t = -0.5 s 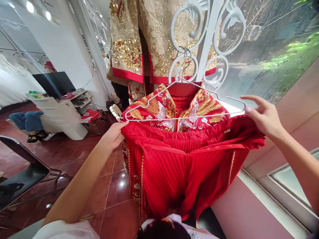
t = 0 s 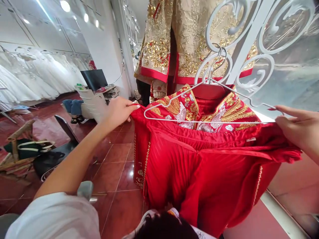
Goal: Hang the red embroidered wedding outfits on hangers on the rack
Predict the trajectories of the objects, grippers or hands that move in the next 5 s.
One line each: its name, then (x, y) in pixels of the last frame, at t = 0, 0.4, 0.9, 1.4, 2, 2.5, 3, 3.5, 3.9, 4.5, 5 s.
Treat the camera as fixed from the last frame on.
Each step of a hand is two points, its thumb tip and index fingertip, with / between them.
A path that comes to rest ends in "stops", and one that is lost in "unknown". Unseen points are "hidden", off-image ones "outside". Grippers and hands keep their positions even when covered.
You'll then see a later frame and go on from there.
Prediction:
red pleated embroidered skirt: (202, 171) (198, 171) (199, 173) (193, 168) (206, 161) (196, 159) (197, 158) (189, 151) (182, 145) (188, 150) (188, 159)
white wire hanger: (207, 104) (207, 104) (207, 104) (206, 104) (205, 102) (201, 103) (201, 104) (201, 102) (199, 104) (198, 105) (193, 105)
left hand: (139, 106)/(137, 112) (157, 97)/(158, 98) (172, 132)/(169, 129) (248, 123)/(260, 103) (243, 127)/(264, 102) (252, 111)/(269, 107) (257, 94)/(275, 101) (209, 94)/(213, 78) (174, 101)/(177, 91) (173, 102)/(181, 93) (155, 113)/(150, 117)
right hand: (280, 120)/(279, 110) (275, 125)/(272, 114) (275, 126)/(263, 117) (274, 130)/(271, 112) (284, 77)/(283, 78) (295, 123)/(288, 112) outside (277, 121)/(285, 122) (280, 104)/(274, 83) (285, 89)/(274, 88) (194, 88)/(190, 87)

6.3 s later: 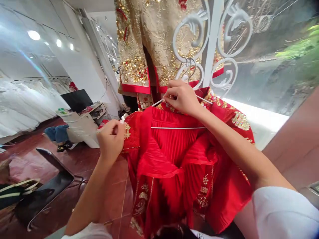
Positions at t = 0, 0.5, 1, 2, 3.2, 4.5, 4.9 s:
red pleated embroidered skirt: (182, 166) (184, 162) (185, 162) (186, 162) (188, 159) (190, 167) (192, 163)
white wire hanger: (178, 111) (179, 112) (180, 111) (178, 113) (183, 109) (184, 111) (186, 110)
left hand: (129, 124)/(127, 131) (112, 116)/(113, 120) unknown
right hand: (165, 97)/(166, 101) (162, 99)/(166, 102) (164, 99)/(166, 101) (165, 98)/(166, 101) (219, 92)/(220, 98) (162, 103)/(162, 103) (160, 106)/(151, 103)

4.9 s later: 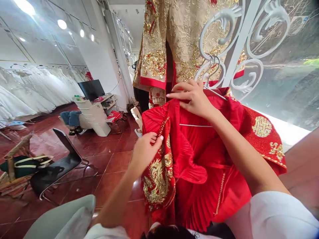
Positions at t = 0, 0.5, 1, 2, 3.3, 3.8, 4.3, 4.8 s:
red pleated embroidered skirt: (202, 159) (193, 154) (193, 158) (186, 149) (186, 141) stops
left hand: (159, 135)/(157, 136) (131, 95)/(129, 102) (150, 111)/(151, 116) (166, 159)/(167, 161) unknown
right hand: (177, 100)/(169, 96) (176, 87)/(172, 90) (170, 102)/(163, 98) (223, 159)/(222, 165) (189, 172)/(192, 178) (192, 161)/(192, 171) (202, 168)/(200, 173) (199, 174)/(200, 184)

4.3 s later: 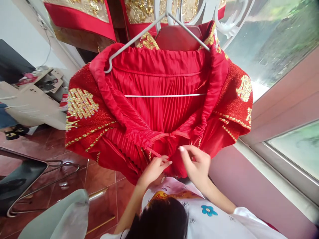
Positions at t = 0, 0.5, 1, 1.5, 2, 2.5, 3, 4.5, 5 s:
red pleated embroidered skirt: (162, 116) (162, 117) (164, 114) (163, 114) (165, 116) (165, 115) (166, 116) (168, 116) (169, 122)
left hand: (166, 161)/(167, 162) (160, 151)/(160, 161) (175, 164)/(175, 170) (174, 156)/(177, 156) (165, 159)/(169, 155) (164, 162)/(165, 160) (161, 165)/(166, 157) (110, 152)/(111, 150) unknown
right hand: (182, 147)/(181, 151) (180, 151)/(182, 159) (172, 155)/(171, 158) (177, 156)/(177, 153) (174, 162)/(172, 163) (167, 163)/(163, 157) (163, 152)/(165, 159) (183, 152)/(184, 152) (212, 138)/(218, 148)

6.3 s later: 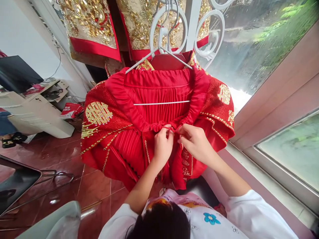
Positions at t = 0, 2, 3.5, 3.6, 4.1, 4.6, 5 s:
red pleated embroidered skirt: (159, 129) (168, 138) (165, 134) stops
left hand: (171, 132)/(171, 128) (150, 91)/(140, 101) (154, 88)/(154, 89) (153, 94)/(156, 94) (170, 82)/(169, 87) (166, 83)/(168, 92) (167, 87)/(168, 93)
right hand: (184, 136)/(182, 138) (222, 87)/(230, 98) (169, 77)/(166, 83) (174, 75)/(169, 82) (174, 85)/(172, 85) (182, 94)/(178, 90) (188, 87)/(181, 91)

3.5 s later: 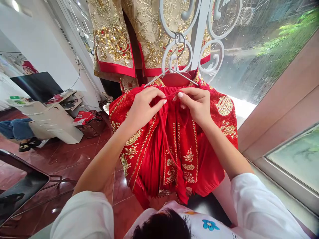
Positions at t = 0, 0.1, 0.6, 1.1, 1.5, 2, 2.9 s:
left hand: (166, 100)/(166, 100) (165, 105)/(166, 105) (179, 95)/(178, 99) (177, 96)/(177, 103) (177, 100)/(177, 103) (171, 98)/(171, 107) (173, 96)/(173, 104)
right hand: (179, 91)/(176, 96) (183, 90)/(178, 95) (183, 97)/(182, 98) (189, 104)/(186, 101) (195, 99)/(189, 102) (197, 100)/(194, 103) (183, 93)/(180, 91)

